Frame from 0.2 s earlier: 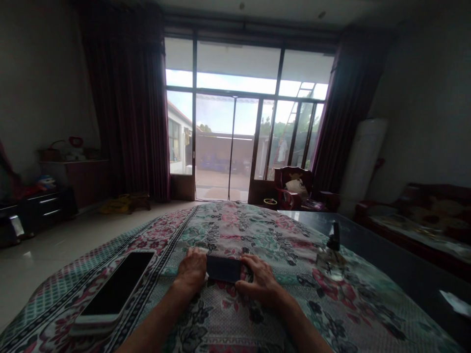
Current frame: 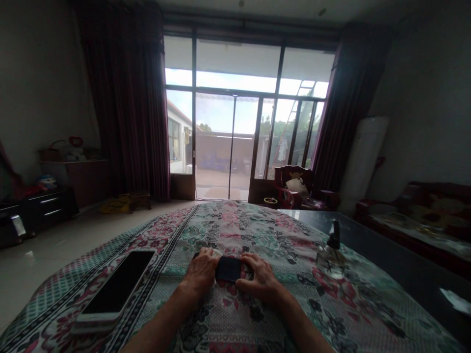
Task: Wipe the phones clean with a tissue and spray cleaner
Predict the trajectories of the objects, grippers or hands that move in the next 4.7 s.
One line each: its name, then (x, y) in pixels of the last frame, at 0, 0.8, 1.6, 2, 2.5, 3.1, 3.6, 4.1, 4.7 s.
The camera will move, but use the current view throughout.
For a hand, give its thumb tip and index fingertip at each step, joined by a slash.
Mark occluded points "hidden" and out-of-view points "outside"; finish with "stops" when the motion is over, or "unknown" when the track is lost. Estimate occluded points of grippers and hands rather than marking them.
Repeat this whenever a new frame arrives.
white tissue: (216, 254) (236, 260) (222, 264) (222, 260) (206, 255) (226, 261) (204, 252) (234, 262) (224, 256)
left hand: (214, 265)/(221, 263) (234, 275)/(241, 269) (230, 279)/(234, 269) (223, 273)/(227, 269) (201, 263)/(209, 261) (226, 273)/(232, 268) (199, 261)/(206, 256) (230, 275)/(238, 270) (221, 266)/(231, 260)

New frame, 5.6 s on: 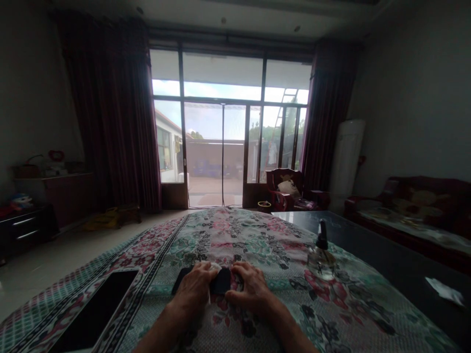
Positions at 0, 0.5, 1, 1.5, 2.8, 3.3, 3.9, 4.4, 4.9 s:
white tissue: (215, 268) (193, 266) (193, 295) (194, 295) (198, 305) (198, 298) (198, 310) (199, 296) (198, 308)
left hand: (212, 280)/(221, 278) (188, 277)/(195, 270) (187, 281)/(193, 274) (188, 279)/(194, 274) (188, 281)/(199, 275) (190, 280)/(199, 273) (189, 284)/(199, 282) (191, 278)/(201, 268) (192, 282)/(201, 279)

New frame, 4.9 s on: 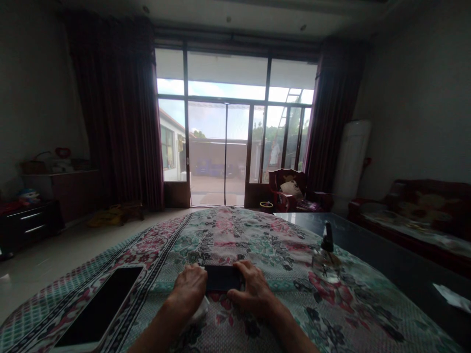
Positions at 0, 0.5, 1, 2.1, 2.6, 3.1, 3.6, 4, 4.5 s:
white tissue: (202, 307) (206, 269) (201, 265) (202, 265) (209, 270) (214, 268) (220, 269) (224, 273) (216, 265)
left hand: (196, 280)/(204, 278) (199, 282)/(209, 276) (199, 277)/(208, 265) (199, 277)/(207, 263) (205, 283)/(211, 279) (216, 281)/(221, 276) (221, 281)/(227, 273) (220, 284)/(228, 288) (217, 278)/(224, 267)

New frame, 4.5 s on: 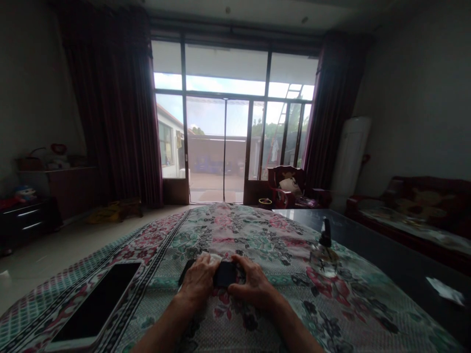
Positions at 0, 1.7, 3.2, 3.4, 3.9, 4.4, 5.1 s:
white tissue: (214, 260) (196, 263) (229, 266) (229, 275) (229, 261) (227, 271) (209, 262)
left hand: (216, 273)/(222, 262) (192, 269)/(199, 273) (227, 288)/(235, 277) (226, 288)/(228, 295) (226, 277)/(236, 268) (227, 286)/(233, 284) (206, 271)/(216, 272)
right hand: (234, 288)/(232, 256) (233, 288)/(232, 256) (231, 293)/(234, 259) (231, 294)/(232, 260) (232, 294)/(231, 263) (231, 296)/(231, 263) (226, 296)/(230, 263)

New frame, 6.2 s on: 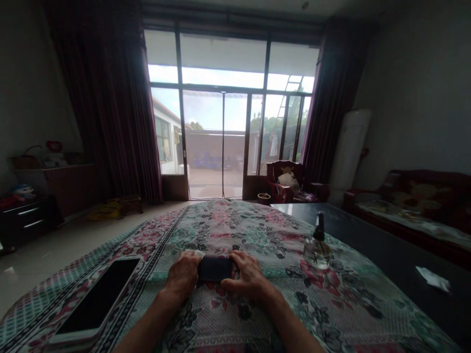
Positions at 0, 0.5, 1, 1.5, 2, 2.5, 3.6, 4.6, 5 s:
white tissue: (198, 255) (228, 262) (195, 256) (226, 263) (203, 255) (208, 257) (199, 255) stops
left hand: (198, 263)/(204, 266) (225, 279)/(233, 272) (193, 260)/(201, 263) (225, 279)/(231, 270) (200, 262)/(209, 263) (208, 267)/(213, 264) (198, 262)/(206, 262) (203, 262)/(212, 260) (200, 262)/(209, 259)

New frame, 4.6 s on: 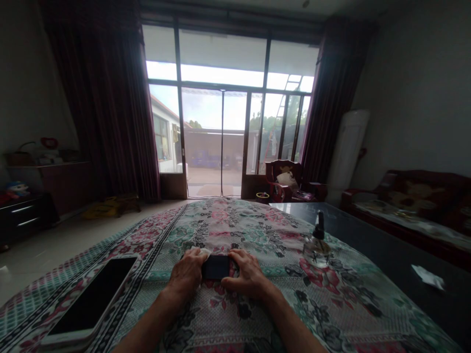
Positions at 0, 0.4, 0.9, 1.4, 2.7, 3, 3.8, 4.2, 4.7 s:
white tissue: (204, 253) (201, 253) (219, 259) (197, 253) (219, 271) (225, 258) (228, 267) (191, 279) (207, 286)
left hand: (202, 261)/(211, 259) (199, 261)/(208, 258) (218, 273)/(225, 265) (196, 260)/(204, 259) (214, 279)/(217, 290) (222, 272)/(232, 265) (224, 281)/(225, 289) (192, 269)/(200, 270) (211, 275)/(215, 281)

